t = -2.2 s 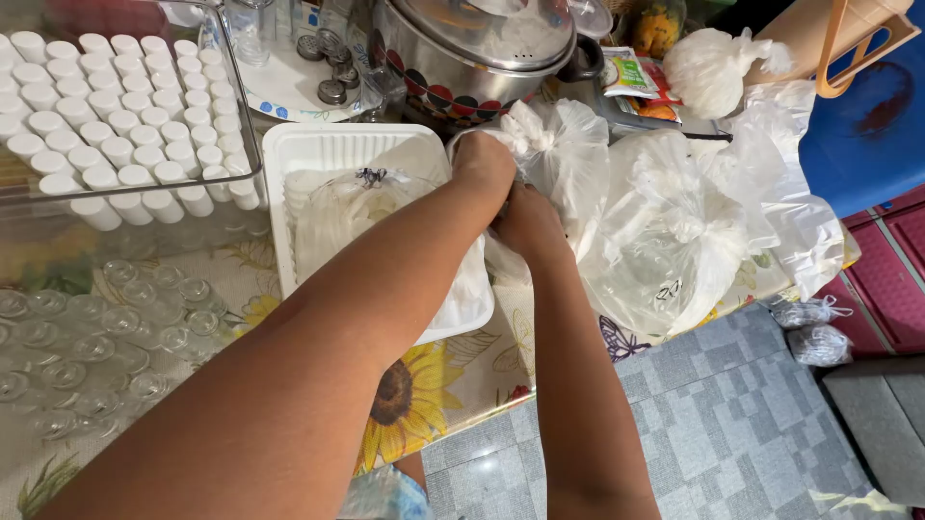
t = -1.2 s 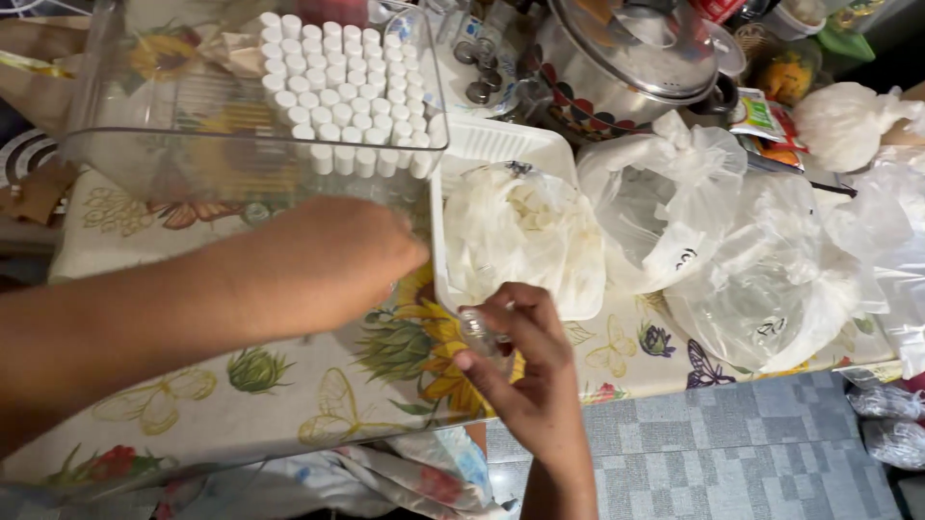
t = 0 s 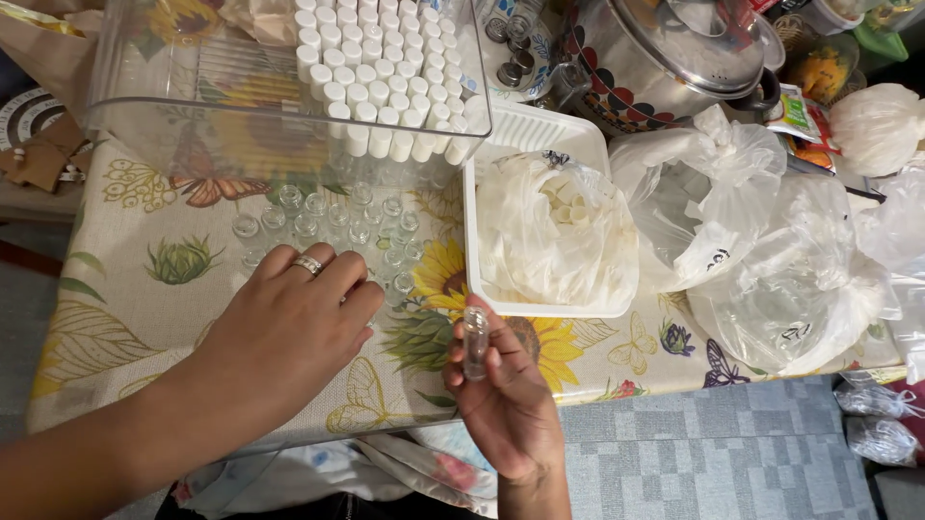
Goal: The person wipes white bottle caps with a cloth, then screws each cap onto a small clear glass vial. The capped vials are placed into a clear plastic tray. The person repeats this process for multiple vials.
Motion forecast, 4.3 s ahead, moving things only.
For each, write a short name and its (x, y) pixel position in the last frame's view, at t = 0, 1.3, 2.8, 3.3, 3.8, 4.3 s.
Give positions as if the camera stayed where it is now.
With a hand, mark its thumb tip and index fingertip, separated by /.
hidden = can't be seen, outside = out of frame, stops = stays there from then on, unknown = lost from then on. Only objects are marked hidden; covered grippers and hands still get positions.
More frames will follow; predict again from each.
white bottle cap: hidden hidden hidden (454, 312) (429, 298) (429, 298)
left hand: (355, 334)/(365, 303) (401, 329)/(407, 298) (399, 334)/(407, 313) (421, 437)/(434, 404) (425, 421)/(429, 386) (417, 419)/(424, 385)
right hand: (499, 352)/(473, 303) (551, 230)/(545, 180) (599, 183)/(606, 134) (435, 342)/(442, 306) (430, 362)/(446, 300) (521, 353)/(512, 331)

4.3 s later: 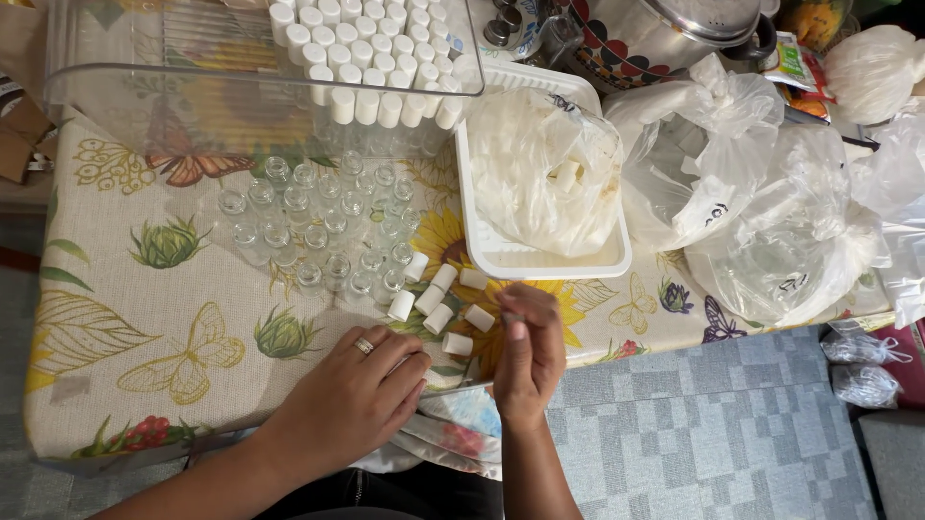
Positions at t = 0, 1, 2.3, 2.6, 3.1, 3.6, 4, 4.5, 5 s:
white cloth with pink and blue patches: (451, 435) (466, 436) outside outside outside outside outside (415, 479) (385, 517)
white bottle cap: (458, 344) (544, 402) hidden (619, 418) (579, 363) (411, 360) (275, 358) stops
white bottle cap: (480, 318) (480, 318) (480, 318) (480, 318) (480, 318) (480, 318) (486, 321) (462, 459) (500, 398)
left hand: (417, 392)/(423, 357) (415, 451)/(433, 428) outside/(462, 508) outside outside outside outside (433, 422)/(459, 418) (401, 496)/(428, 421)
right hand: (519, 320)/(509, 299) (559, 426)/(559, 393) (520, 509)/(516, 464) (593, 418)/(611, 408) (588, 384)/(587, 343) (291, 410)/(285, 386) (475, 348)/(487, 323) (415, 454)/(437, 433) (520, 429)/(491, 393)

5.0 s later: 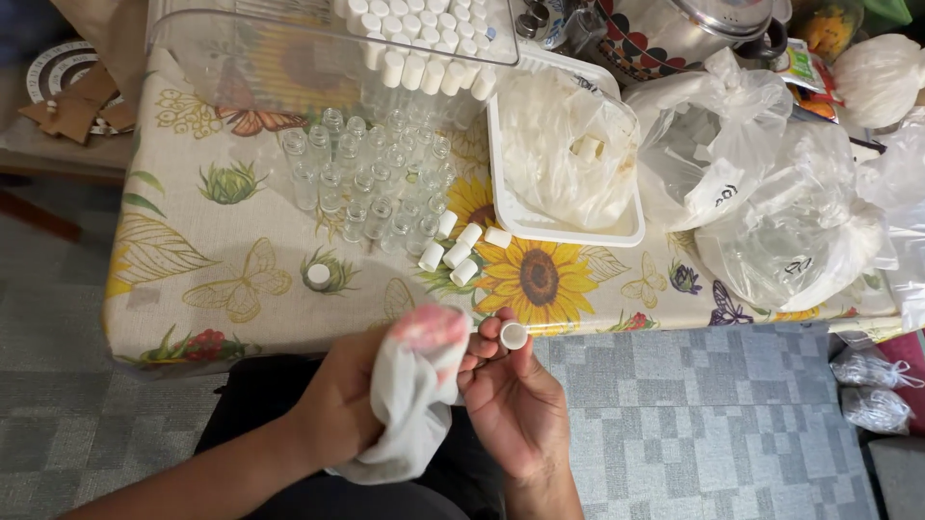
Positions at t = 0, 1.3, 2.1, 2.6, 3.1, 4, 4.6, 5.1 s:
white cloth with pink and blue patches: (415, 390) (393, 440) (395, 413) (425, 384) (462, 376) (450, 388) (458, 401) (464, 388)
white bottle cap: (513, 335) (359, 285) stops
white bottle cap: (464, 272) (466, 274) (548, 297) (573, 303) (503, 360) (498, 355) (509, 378) (535, 381)
left hand: (428, 382)/(453, 328) (382, 457)/(423, 427) (376, 393)/(421, 382) (425, 418)/(456, 367) (482, 341)/(493, 330) (459, 386)/(474, 347) (466, 402)/(506, 381) (463, 403)/(483, 401)
right hand: (532, 350)/(507, 320) (462, 281)/(477, 265) (538, 288)/(543, 269) (584, 328)/(571, 304) (493, 373)/(510, 357) (535, 349)/(496, 350) (498, 388)/(529, 367) (554, 334)/(531, 393)

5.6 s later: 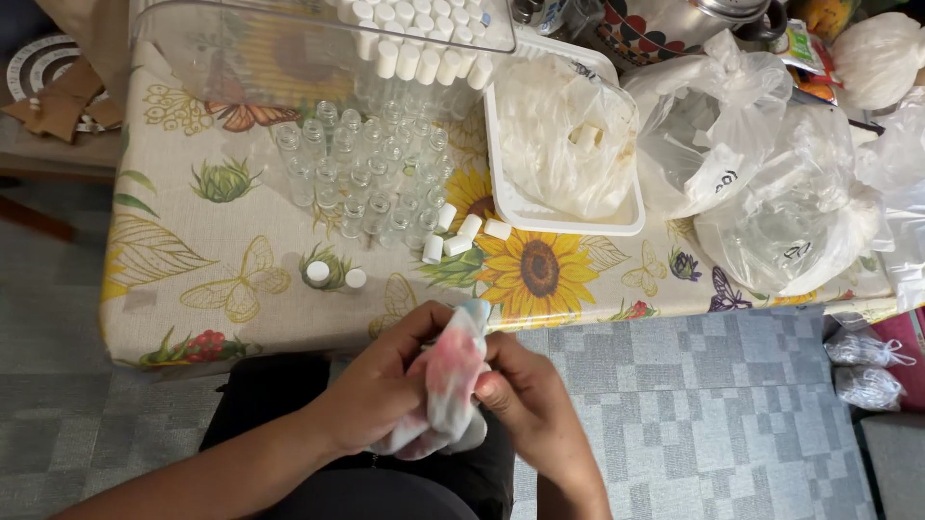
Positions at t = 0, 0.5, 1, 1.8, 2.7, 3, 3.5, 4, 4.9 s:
white cloth with pink and blue patches: (452, 383) (406, 402) (385, 420) (415, 378) (435, 360) (445, 371) (403, 400) (395, 384) (414, 418)
white bottle cap: (475, 334) (390, 282) (334, 275) (265, 265) stops
white bottle cap: (457, 244) hidden hidden (470, 265) (489, 331) (458, 316) (409, 294) (396, 288) (373, 277)
left hand: (451, 380)/(468, 341) (401, 331)/(438, 354) (403, 339)/(437, 369) (398, 342)/(437, 339) (439, 365)/(455, 335) (433, 356)/(448, 346) (397, 362)/(421, 373) (394, 349)/(410, 373) (415, 434)/(445, 402)
right hand: (486, 386)/(467, 376) (410, 287)/(389, 249) (275, 287)/(255, 262) (480, 275)/(493, 224) (480, 346)/(496, 317) (460, 366)/(486, 362) (415, 314)/(423, 287) (414, 356)/(409, 335) (417, 289)/(415, 265)

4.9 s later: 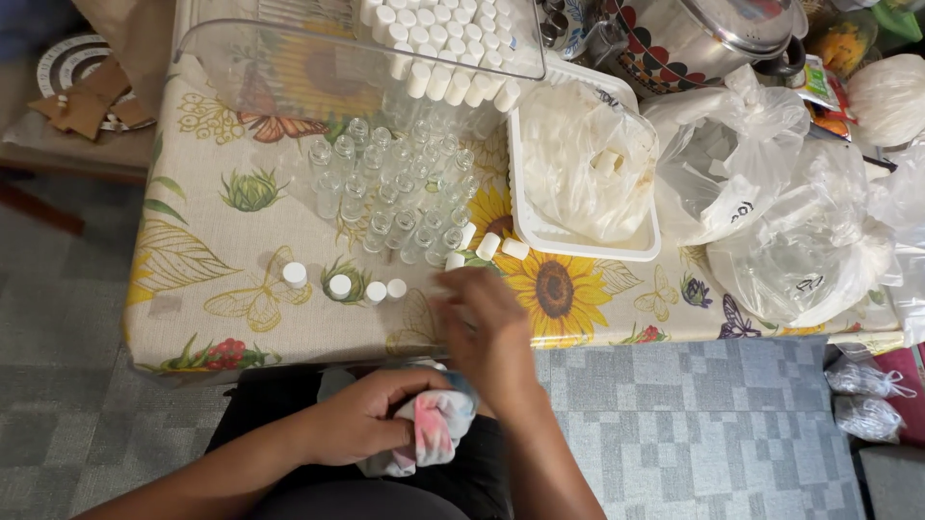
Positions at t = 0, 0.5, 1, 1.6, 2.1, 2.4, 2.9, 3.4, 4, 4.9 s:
white cloth with pink and blue patches: (428, 426) (443, 419) (458, 359) (491, 391) (464, 393) (439, 391) (427, 401) (410, 414) (439, 377) (463, 387)
white bottle cap: (454, 263) (450, 275) (539, 331) hidden hidden hidden (483, 334) (415, 292) stops
white bottle cap: (465, 234) (465, 234) (465, 234) (465, 234) (465, 234) (465, 234) (465, 234) (465, 234) (476, 334) (564, 358)
left hand: (428, 442)/(458, 411) (409, 447)/(466, 408) (451, 391)/(469, 346) (491, 421)/(511, 360) (478, 402)/(491, 368) (452, 374)/(458, 388) (429, 387)/(449, 383) (407, 426)/(429, 413) (447, 382)/(462, 329) (465, 379)/(480, 327)
right hand: (438, 299)/(438, 276) (448, 291)/(454, 264) (558, 348)/(536, 311) (510, 383)/(483, 355) (485, 377)/(508, 356) (450, 393)/(532, 403) (465, 350)/(508, 306) (477, 260)/(484, 239) (477, 353)/(484, 317) (569, 345)/(552, 343)

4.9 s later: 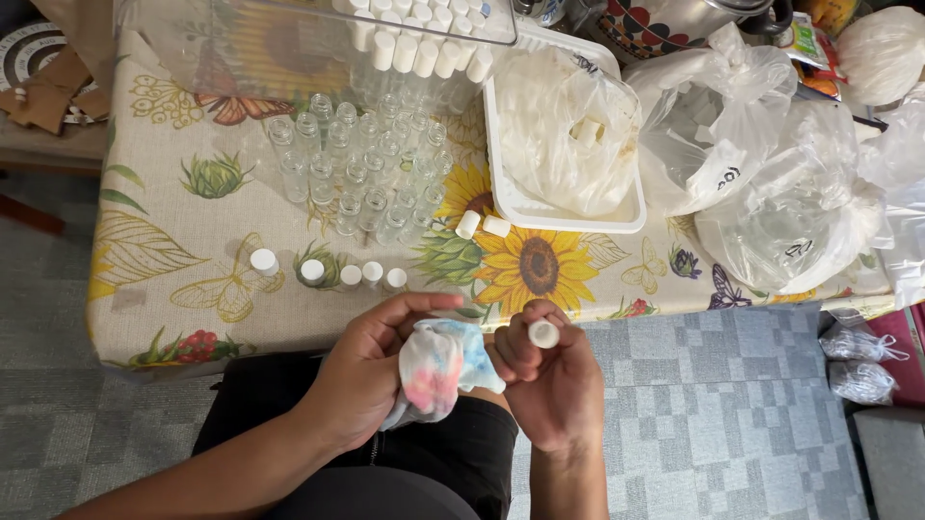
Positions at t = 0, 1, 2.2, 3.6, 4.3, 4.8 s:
white cloth with pink and blue patches: (441, 368) (434, 369) (418, 388) (433, 376) (417, 393) (411, 368)
white bottle cap: (543, 334) hidden (401, 262) stops
white bottle cap: (468, 224) (468, 224) (468, 224) hidden (440, 371) (492, 331)
left hand: (442, 361)/(456, 306) (424, 362)/(427, 344) (411, 389)/(416, 371) (448, 368)/(460, 344) (431, 376)/(466, 338) (413, 358)/(424, 306)
right hand: (549, 320)/(530, 318) (546, 278)/(546, 273) (517, 299)/(507, 294) (442, 382)/(453, 318) (431, 399)/(505, 357) (509, 341)/(490, 302)

